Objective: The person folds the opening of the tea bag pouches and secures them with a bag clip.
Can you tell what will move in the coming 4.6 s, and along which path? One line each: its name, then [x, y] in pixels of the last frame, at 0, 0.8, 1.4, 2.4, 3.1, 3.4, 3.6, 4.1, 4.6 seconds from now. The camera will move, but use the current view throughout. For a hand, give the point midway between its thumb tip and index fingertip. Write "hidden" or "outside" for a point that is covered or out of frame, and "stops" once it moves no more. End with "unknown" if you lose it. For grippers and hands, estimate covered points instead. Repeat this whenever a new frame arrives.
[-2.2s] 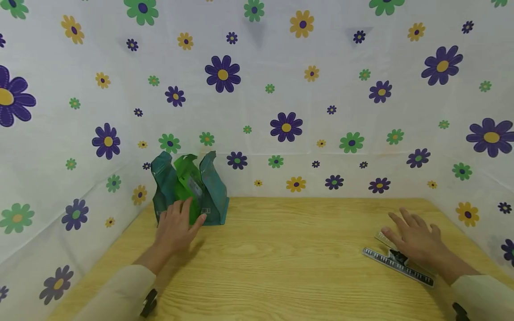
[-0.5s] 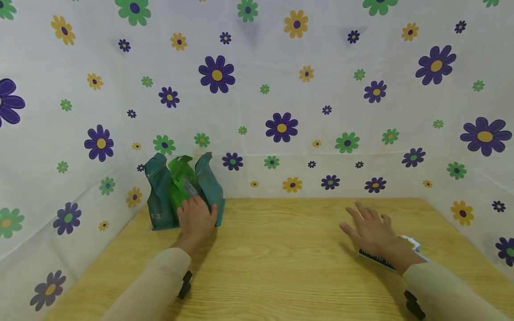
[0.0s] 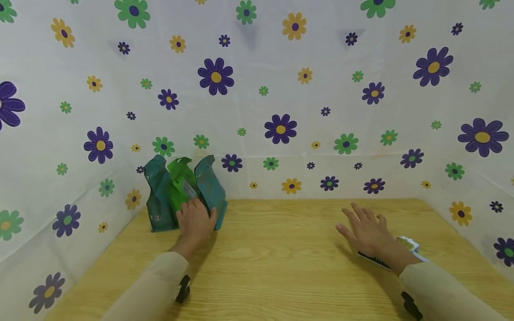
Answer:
teal tea pouch: [210, 190] [222, 195] [238, 200] [266, 209] [276, 213] [280, 215] [283, 216] [285, 218] [285, 220]
left hand: [202, 204] [209, 207] [221, 206] [245, 213] [252, 214] [254, 214] [256, 215] stops
right hand: [326, 214] [318, 212] [312, 212] [303, 214] [296, 215] stops

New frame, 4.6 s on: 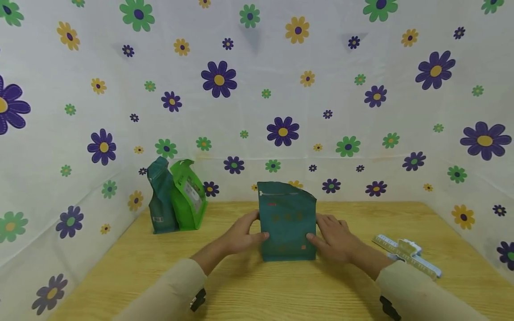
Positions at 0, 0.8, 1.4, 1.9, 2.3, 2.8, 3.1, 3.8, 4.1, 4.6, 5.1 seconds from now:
left hand: [261, 217] [269, 180] [282, 183] [283, 184] [281, 187] [280, 188] [282, 189] [284, 190] [284, 192] [281, 196] [281, 195]
right hand: [297, 219] [296, 194] [291, 193] [292, 185] [290, 193] [291, 201] [291, 202] [291, 202] [293, 204] [296, 206] [308, 207]

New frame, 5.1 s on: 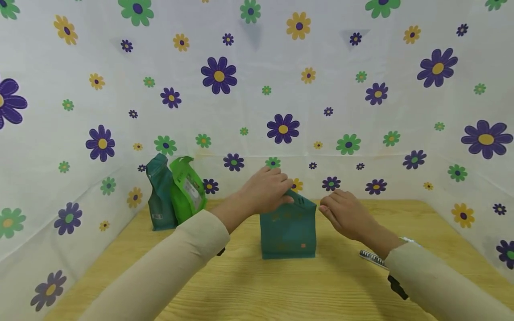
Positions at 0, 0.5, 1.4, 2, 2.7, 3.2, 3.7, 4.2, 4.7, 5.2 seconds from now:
black piano-key bag clip: [373, 259] [373, 259] [373, 259] [387, 260] [365, 234] [351, 213] [342, 211] [340, 210] [335, 207] [323, 203]
right hand: [308, 206] [336, 213] [368, 246] [369, 243] [343, 220] [337, 205] [332, 202] [328, 202] [321, 200] [312, 197]

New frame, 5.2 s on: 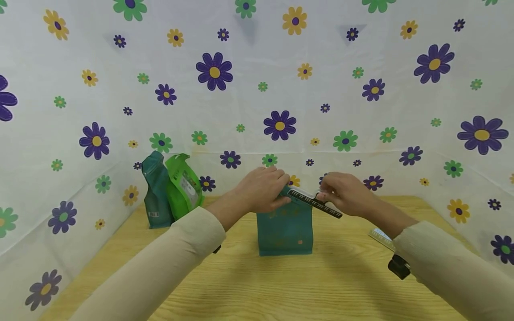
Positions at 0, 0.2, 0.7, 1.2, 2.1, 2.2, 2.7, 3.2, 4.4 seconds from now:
black piano-key bag clip: [316, 202] [314, 202] [308, 199] [303, 196] [293, 189] stops
left hand: [278, 190] [279, 190] [280, 190] [280, 188] [267, 181] [265, 179] [255, 193] [260, 211] [259, 224]
right hand: [308, 194] [307, 193] [300, 191] [290, 185] [297, 198] [298, 200] [299, 209] [292, 219] [294, 223]

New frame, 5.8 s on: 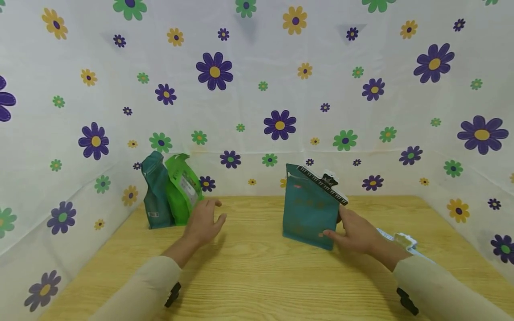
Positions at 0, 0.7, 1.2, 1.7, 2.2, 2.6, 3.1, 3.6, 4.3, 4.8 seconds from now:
teal tea pouch: [311, 209] [326, 204] [334, 200] [345, 196] [360, 192] [374, 189] [378, 189] [375, 187] stops
bright green tea pouch: [184, 188] [184, 188] [184, 188] [185, 185] [185, 186] [184, 187] [185, 187] [186, 186] [193, 190] [200, 194]
black piano-key bag clip: [324, 184] [340, 180] [349, 177] [360, 173] [375, 169] [389, 168] [389, 166] [387, 164] stops
left hand: [217, 205] [205, 205] [193, 204] [185, 203] [177, 194] [174, 192] [177, 192] [176, 191] [177, 196] [183, 198]
right hand: [314, 217] [328, 210] [337, 206] [347, 203] [362, 204] [372, 206] [374, 205] [370, 207] [370, 213] [359, 208]

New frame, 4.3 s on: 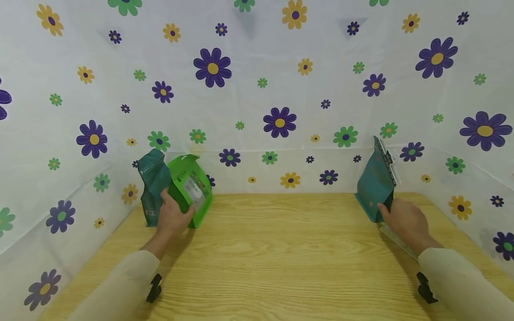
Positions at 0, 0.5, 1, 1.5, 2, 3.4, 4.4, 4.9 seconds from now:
bright green tea pouch: [192, 189] [199, 192] [211, 196] [221, 197] [226, 198] [245, 202] [258, 206] [263, 208]
left hand: [177, 194] [183, 196] [194, 199] [204, 201] [210, 201] [227, 204] [236, 206] [242, 210]
right hand: [370, 211] [359, 206] [351, 208] [342, 204] [336, 204] [317, 208] [305, 215] [299, 217]

